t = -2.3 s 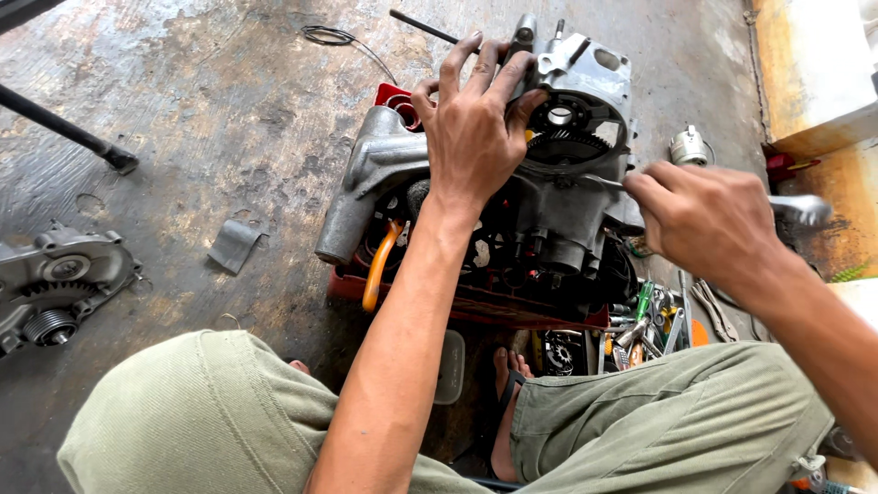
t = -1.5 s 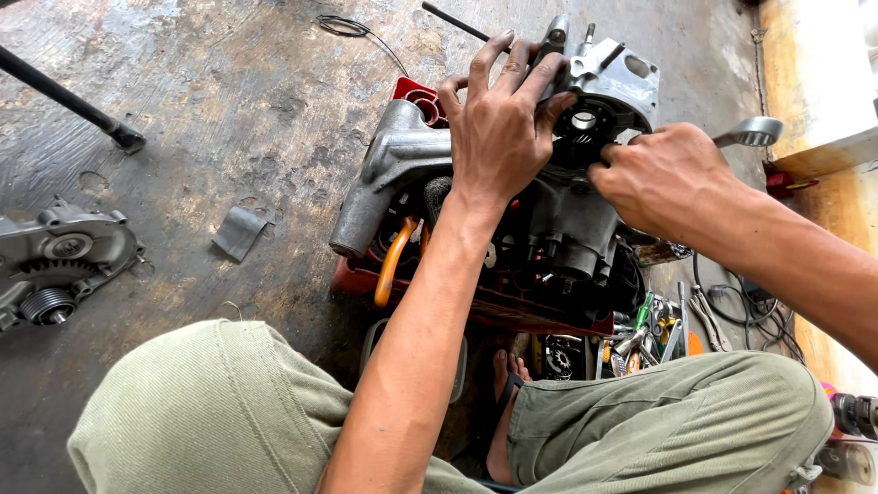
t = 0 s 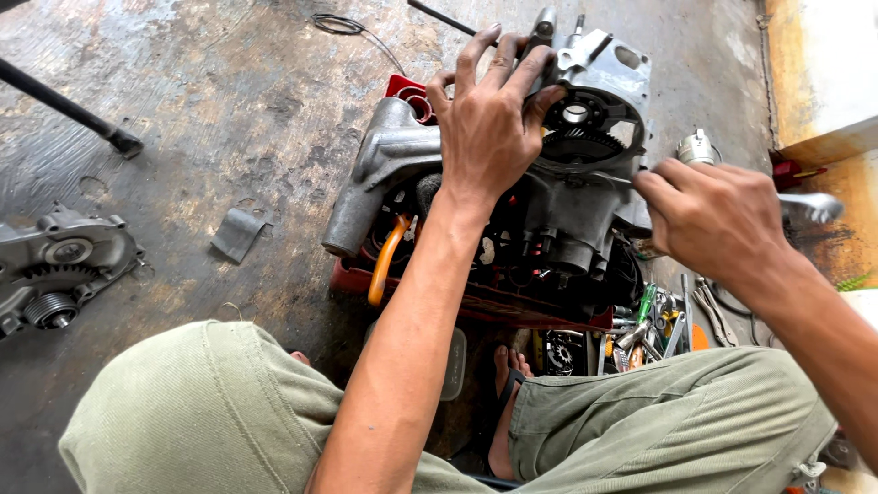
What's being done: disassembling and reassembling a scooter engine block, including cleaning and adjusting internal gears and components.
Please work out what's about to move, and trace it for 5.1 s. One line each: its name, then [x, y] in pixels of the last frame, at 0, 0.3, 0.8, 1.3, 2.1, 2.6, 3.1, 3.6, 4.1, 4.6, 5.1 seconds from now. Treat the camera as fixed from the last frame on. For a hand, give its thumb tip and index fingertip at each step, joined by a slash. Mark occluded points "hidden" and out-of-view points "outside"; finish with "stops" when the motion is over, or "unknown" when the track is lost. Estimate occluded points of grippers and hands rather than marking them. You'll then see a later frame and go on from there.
steel combination wrench: [711, 192] [687, 155] [659, 130] [666, 137] [657, 136] [667, 151] [687, 175] [683, 198] [669, 211] [669, 215] [730, 193]
left hand: [561, 90]/[547, 50] [557, 89]/[546, 45] [558, 89]/[545, 48] [557, 89]/[545, 46] [557, 90]/[547, 50] [563, 90]/[543, 46] [558, 91]/[528, 56] [565, 89]/[525, 57] [566, 90]/[527, 57] [560, 93]/[526, 53] [556, 94]/[541, 59]
right hand: [653, 182]/[639, 182] [625, 178]/[622, 170] [601, 162]/[637, 180] [598, 177]/[635, 182] [604, 174]/[632, 177] [634, 164]/[661, 170] [634, 165]/[678, 192] [625, 191]/[667, 207] [623, 201]/[658, 214] [624, 206]/[654, 219] [668, 189]/[706, 199]

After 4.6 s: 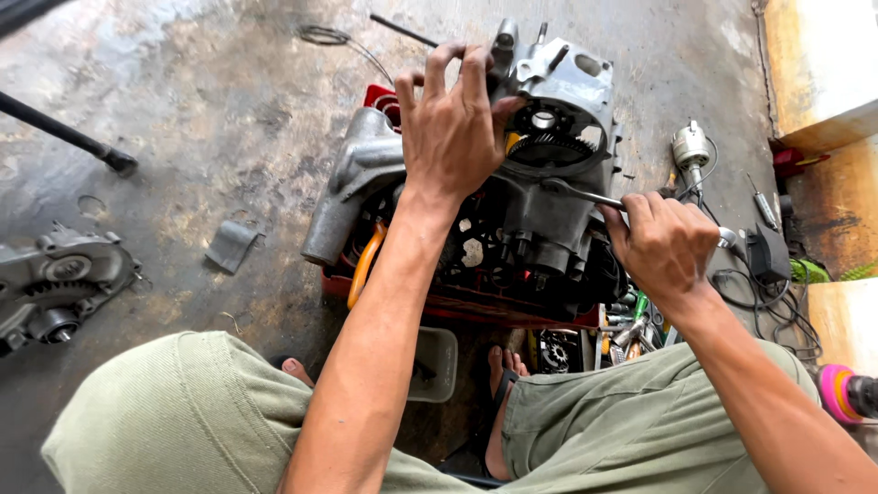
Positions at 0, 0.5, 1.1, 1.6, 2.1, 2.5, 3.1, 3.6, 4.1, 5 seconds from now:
steel combination wrench: [641, 210] [695, 186] [643, 149] [633, 147] [636, 146] [638, 152] [653, 173] [657, 173] [662, 182] [629, 174]
grey aluminium engine crankcase: [503, 172] [503, 170] [496, 173] [496, 174] [497, 174] [497, 172] [499, 168] [503, 165] [520, 159] [501, 155]
left hand: [523, 96]/[486, 60] [519, 97]/[500, 65] [514, 94]/[495, 63] [514, 96]/[496, 60] [534, 104]/[502, 55] [511, 84]/[497, 70] [516, 89]/[494, 68] [503, 84]/[495, 69] [540, 99]/[502, 72] [574, 114]/[513, 29]
right hand: [597, 202]/[628, 214] [634, 185]/[674, 193] [602, 166]/[634, 164] [590, 162]/[629, 173] [590, 159]/[627, 170] [591, 147]/[629, 188] [629, 150]/[635, 190] [630, 155]/[634, 192] [642, 165]/[639, 203] [633, 171]/[677, 187]

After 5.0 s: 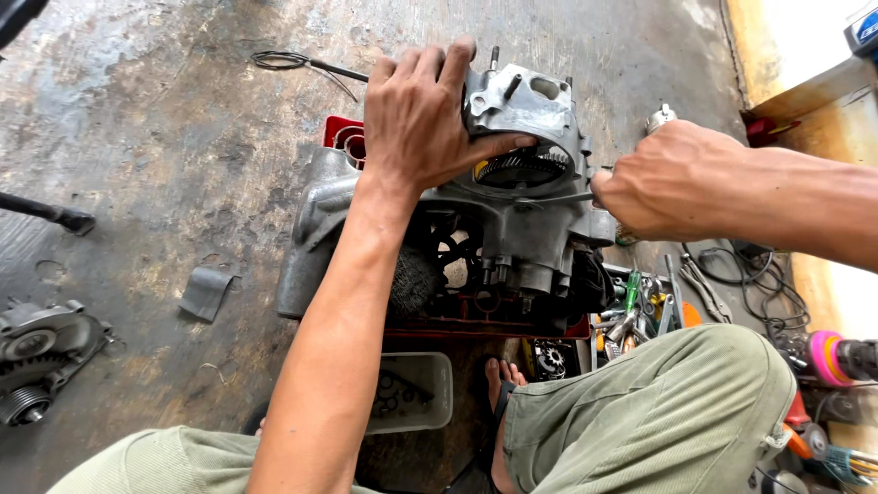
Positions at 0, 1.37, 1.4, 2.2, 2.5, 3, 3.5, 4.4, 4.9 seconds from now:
steel combination wrench: [601, 195] [613, 208] [612, 210] [616, 208] [623, 223] [618, 226] [623, 237] [615, 217] [621, 237]
grey aluminium engine crankcase: [466, 192] [464, 168] [464, 169] [470, 163] [469, 159] [478, 156] [474, 153] [476, 158] [488, 150]
left hand: [538, 145]/[463, 61] [528, 130]/[473, 44] [528, 131]/[473, 44] [528, 118]/[473, 40] [527, 118]/[475, 52] [524, 128]/[482, 46] [520, 125]/[478, 56] [522, 119]/[479, 47] [529, 116]/[489, 56]
right hand: [605, 191]/[652, 206] [635, 211]/[638, 202] [633, 213]/[645, 207] [624, 217]/[657, 213] [631, 239]/[656, 229] [632, 246]/[659, 241] [641, 250]/[661, 242] [618, 229]/[653, 228] [631, 247]/[656, 242]

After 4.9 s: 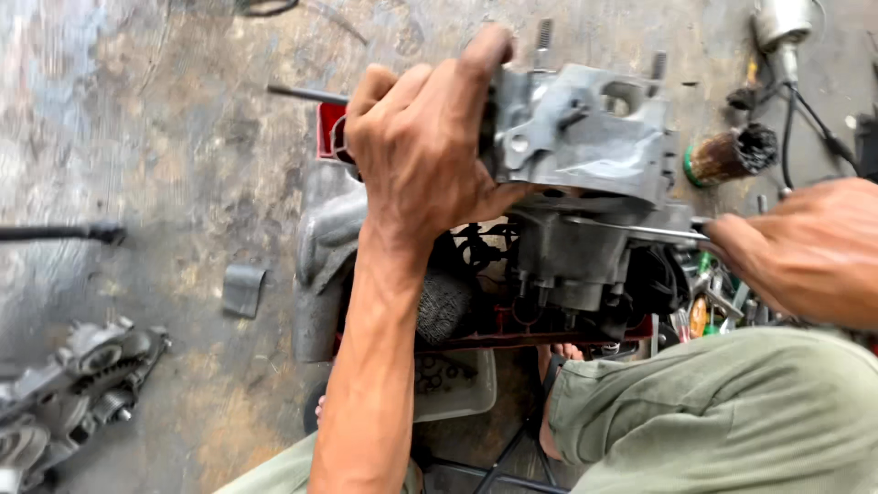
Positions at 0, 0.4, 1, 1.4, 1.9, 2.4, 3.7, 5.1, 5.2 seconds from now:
steel combination wrench: [704, 237] [673, 204] [872, 264] outside [772, 328] [877, 352] [486, 304] [487, 329] [487, 329]
grey aluminium engine crankcase: [508, 203] [506, 186] [533, 193] [545, 193] stops
left hand: [569, 154]/[505, 47] [556, 161]/[486, 17] [581, 223]/[474, 48] [591, 226]/[489, 53] [500, 175]/[482, 46] [504, 187]/[500, 50] [495, 192]/[498, 34] [489, 199]/[507, 42] [486, 197]/[501, 43]
right hand: [717, 253]/[755, 248] [707, 228]/[706, 215] outside outside/[824, 345] [798, 358]/[748, 358] outside/[845, 392] [453, 357]/[483, 304] [506, 286]/[569, 198] [523, 290]/[623, 203]

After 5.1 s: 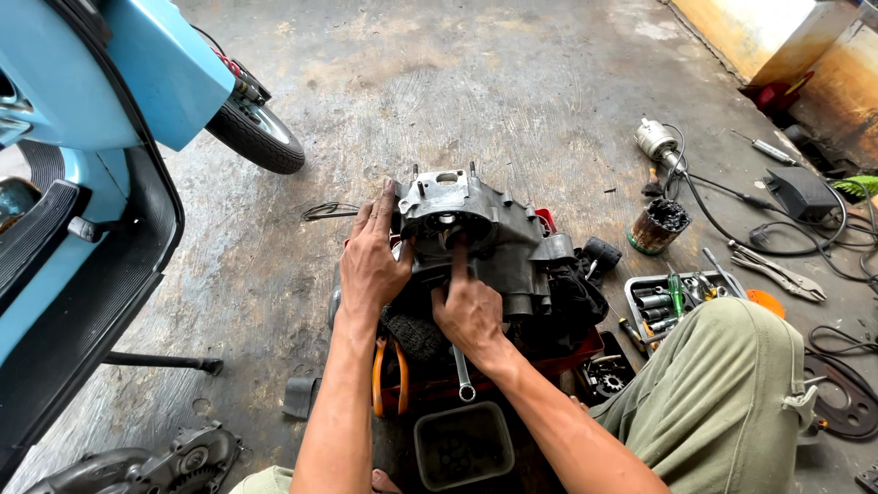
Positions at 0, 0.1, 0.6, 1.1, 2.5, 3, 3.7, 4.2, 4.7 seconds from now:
steel combination wrench: [458, 357] [458, 357] [458, 357] [458, 357] [458, 357] [458, 357] [460, 342] [473, 343] [495, 273]
dark grey sponge pad: [413, 335] [413, 335] [413, 335] [413, 335] [450, 297] [451, 317] [413, 345] [437, 366] [483, 343]
orange-handled pliers: [390, 357] [390, 357] [390, 357] [390, 357] [390, 357] [390, 357] [390, 357] [390, 357] [469, 273]
left hand: [413, 246]/[392, 182] [412, 246]/[392, 183] [411, 244]/[391, 183] [389, 223]/[371, 210] [436, 297]/[405, 292] [440, 316]/[421, 302] [422, 345]/[383, 337] [433, 360]/[409, 359] [477, 328]/[468, 308]
right hand: [439, 294]/[458, 242] [445, 291]/[477, 234] [438, 287]/[470, 233] [501, 211]/[519, 162] [581, 312]/[587, 287] [572, 302]/[584, 269] [458, 375]/[471, 336] [475, 366]/[464, 371] [511, 337]/[489, 310]

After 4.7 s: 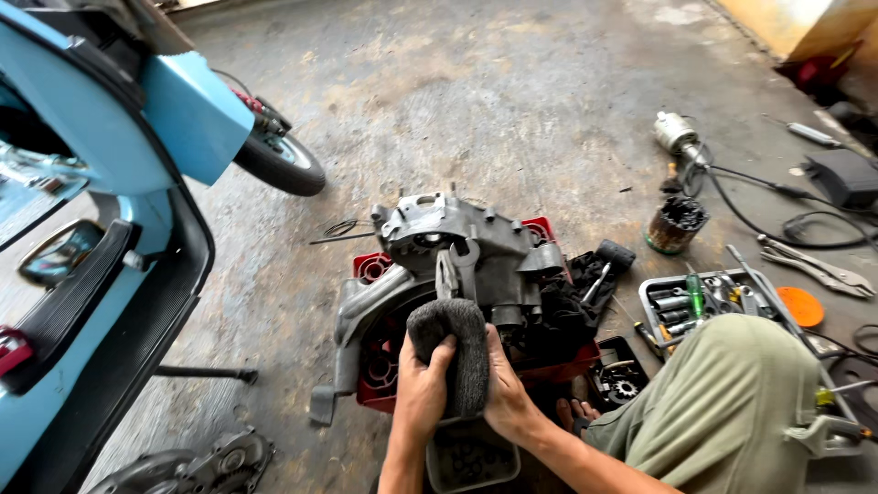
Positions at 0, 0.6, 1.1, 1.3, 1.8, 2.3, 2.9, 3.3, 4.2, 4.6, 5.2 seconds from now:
steel combination wrench: [468, 285] [833, 169] [777, 322] [767, 308] stops
grey aluminium engine crankcase: [447, 265] [447, 265] [447, 265] [447, 265] [447, 265] [447, 265] [447, 265] [450, 259] [413, 244] [409, 274] [429, 263]
dark grey sponge pad: [451, 351] [689, 168] [707, 211] [697, 226] [711, 213] [602, 280] [601, 262] stops
orange-handled pliers: [446, 285] [874, 193] [770, 338] [757, 330] stops
left hand: [450, 337]/[445, 318] [684, 148]/[666, 148] [721, 213]/[684, 212] [709, 224]/[670, 219] [703, 208]/[680, 202] [596, 172]/[587, 166] [393, 161]/[370, 181] [410, 195]/[391, 228] [377, 168]/[351, 177] [409, 196]/[381, 199] [437, 184]/[414, 188]
right hand: [483, 345]/[470, 319] [811, 195]/[767, 206] [751, 348]/[766, 344] [750, 344]/[767, 331] [706, 219]/[695, 213] [605, 280]/[619, 274] [573, 167]/[572, 177] [473, 243]/[468, 195] [431, 240]/[462, 203] [386, 339]/[426, 301] [438, 307]/[436, 283]

